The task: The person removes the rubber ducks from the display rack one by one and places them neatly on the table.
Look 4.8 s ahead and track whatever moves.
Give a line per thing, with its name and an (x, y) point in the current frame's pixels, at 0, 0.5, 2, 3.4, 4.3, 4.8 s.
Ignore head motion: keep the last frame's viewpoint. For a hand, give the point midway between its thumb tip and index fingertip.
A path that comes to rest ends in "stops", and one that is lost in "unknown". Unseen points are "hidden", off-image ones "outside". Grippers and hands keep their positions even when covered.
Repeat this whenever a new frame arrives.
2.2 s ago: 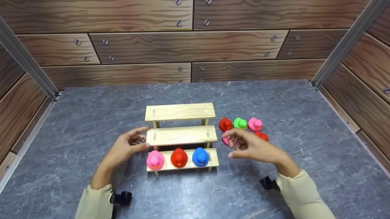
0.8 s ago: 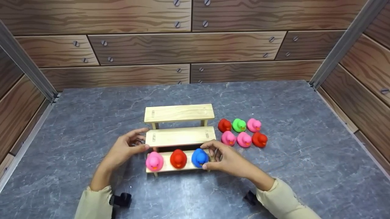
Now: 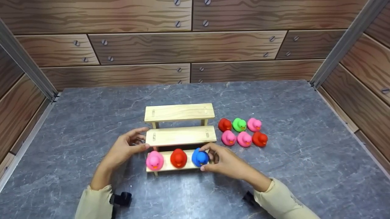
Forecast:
blue rubber duck: (200, 158) (200, 158) (209, 156) (232, 156) stops
right hand: (205, 162) (206, 162) (215, 160) (238, 159) (240, 157) (239, 156)

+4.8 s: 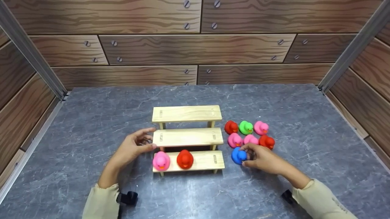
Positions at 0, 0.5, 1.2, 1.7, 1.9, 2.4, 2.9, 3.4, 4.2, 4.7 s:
right hand: (245, 159) (247, 157) (238, 155) (220, 158) (212, 158) (195, 160) (190, 162) stops

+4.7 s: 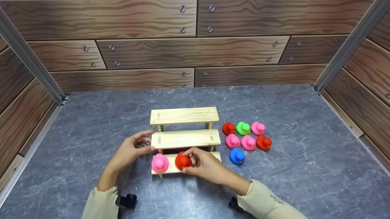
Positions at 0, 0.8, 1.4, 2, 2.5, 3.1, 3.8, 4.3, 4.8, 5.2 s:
red rubber duck: (183, 161) (191, 159) (213, 152) (243, 145) (257, 144) (260, 152) (256, 158) stops
right hand: (189, 165) (198, 163) (220, 157) (249, 150) (262, 150) (265, 156) (262, 161) stops

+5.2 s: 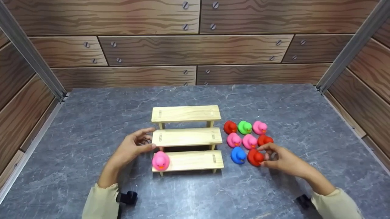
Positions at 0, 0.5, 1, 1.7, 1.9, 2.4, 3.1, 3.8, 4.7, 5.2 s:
pink rubber duck: (161, 161) (161, 161) (161, 161) (161, 161) (161, 161) (161, 161) (161, 161) (160, 161) (161, 161) (171, 163)
right hand: (263, 158) (254, 158) (238, 159) (209, 167) (201, 166) (186, 165) (169, 166) (167, 165) (168, 166) (178, 167)

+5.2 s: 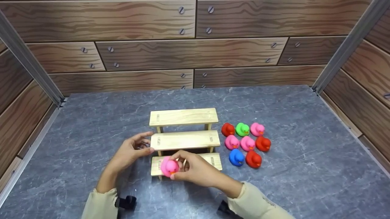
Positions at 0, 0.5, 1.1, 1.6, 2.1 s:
pink rubber duck: (169, 167) (195, 163) (223, 158) (244, 152) (261, 150)
right hand: (177, 171) (202, 168) (229, 163) (250, 157) (265, 155)

